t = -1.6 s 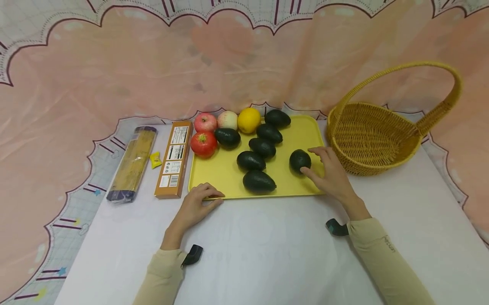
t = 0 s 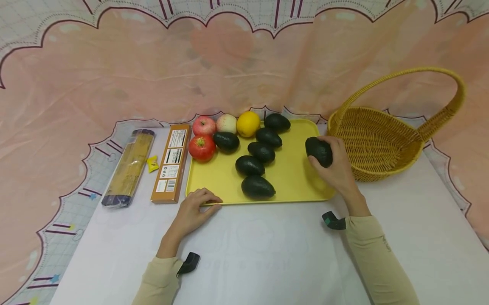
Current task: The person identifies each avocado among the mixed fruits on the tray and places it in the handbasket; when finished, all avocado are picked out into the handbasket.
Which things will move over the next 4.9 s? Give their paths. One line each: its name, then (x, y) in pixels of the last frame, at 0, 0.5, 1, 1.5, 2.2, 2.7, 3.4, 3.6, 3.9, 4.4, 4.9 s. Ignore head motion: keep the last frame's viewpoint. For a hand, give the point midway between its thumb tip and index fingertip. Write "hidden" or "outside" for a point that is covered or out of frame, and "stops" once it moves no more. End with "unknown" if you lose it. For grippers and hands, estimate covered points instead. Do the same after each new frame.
dark green avocado: (319, 151) (335, 145) (349, 144) (356, 145) (347, 149) (342, 151) (340, 152) stops
right hand: (308, 149) (326, 142) (343, 140) (351, 138) (339, 146) (335, 148) (334, 143) (333, 140) (321, 141) (264, 171) (248, 190)

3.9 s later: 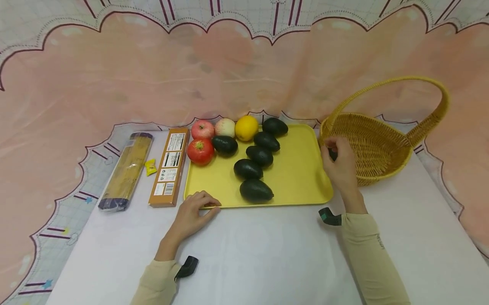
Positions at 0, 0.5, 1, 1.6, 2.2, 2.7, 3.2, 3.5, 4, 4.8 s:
dark green avocado: (256, 191) (256, 191) (254, 193) (256, 191) (267, 181) (278, 168) (290, 159) (301, 154) (319, 150) (346, 145)
right hand: (318, 145) (263, 174) (247, 193) (249, 191) (259, 181) (273, 166) (285, 160) (297, 155) (316, 149) (345, 144)

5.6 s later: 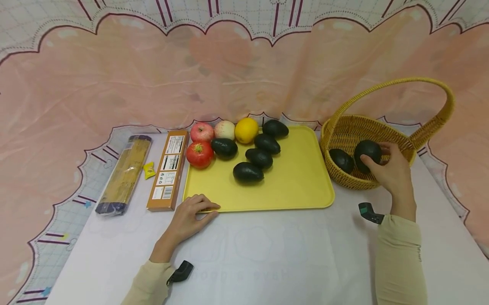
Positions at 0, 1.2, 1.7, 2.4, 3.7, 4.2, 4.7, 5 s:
dark green avocado: (368, 156) (363, 166) stops
dark green avocado: (248, 173) (248, 173) (248, 173) (248, 173) (248, 173) (243, 173) (239, 183) (241, 180)
right hand: (367, 149) (361, 154) (351, 148) (320, 151) (247, 175) (234, 176) (230, 182) (233, 179)

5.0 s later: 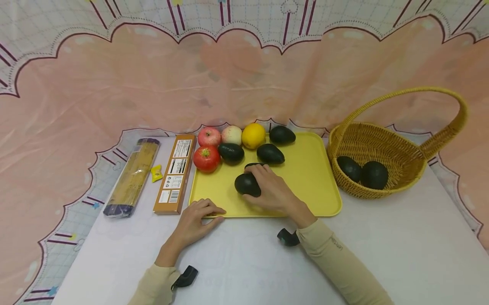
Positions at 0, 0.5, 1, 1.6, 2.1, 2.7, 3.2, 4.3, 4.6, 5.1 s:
dark green avocado: (248, 185) (263, 174) (279, 168) (304, 159) (326, 154) (352, 146) (358, 139) (346, 143) (345, 146) (344, 147)
right hand: (240, 184) (252, 173) (271, 166) (296, 157) (320, 151) (349, 141) (359, 132) (343, 136) (340, 140) (342, 140)

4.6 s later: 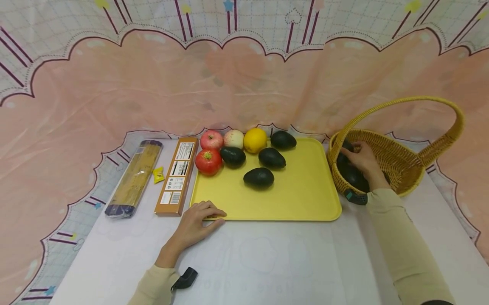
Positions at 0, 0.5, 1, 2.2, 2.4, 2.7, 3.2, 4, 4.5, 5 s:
dark green avocado: (259, 177) (259, 177) (259, 177) (259, 177) (259, 177) (259, 177) (259, 177) (264, 179) (272, 174) (287, 164)
right hand: (340, 146) (342, 145) (344, 148) (323, 161) (307, 166) (286, 172) (261, 176) (260, 179) (267, 175) (281, 164)

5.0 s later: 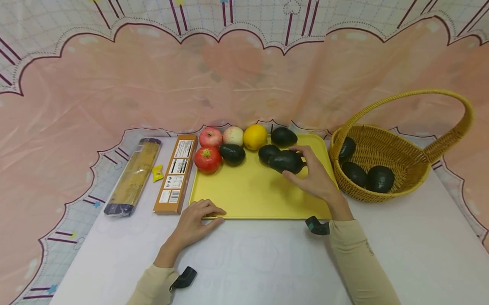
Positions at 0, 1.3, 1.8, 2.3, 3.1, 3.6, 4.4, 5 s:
dark green avocado: (287, 162) (334, 142) (352, 140) (365, 138) (368, 143) (368, 147) (364, 154) (364, 156)
right hand: (281, 162) (333, 139) (353, 138) (368, 135) (371, 139) (369, 142) (364, 152) (366, 152)

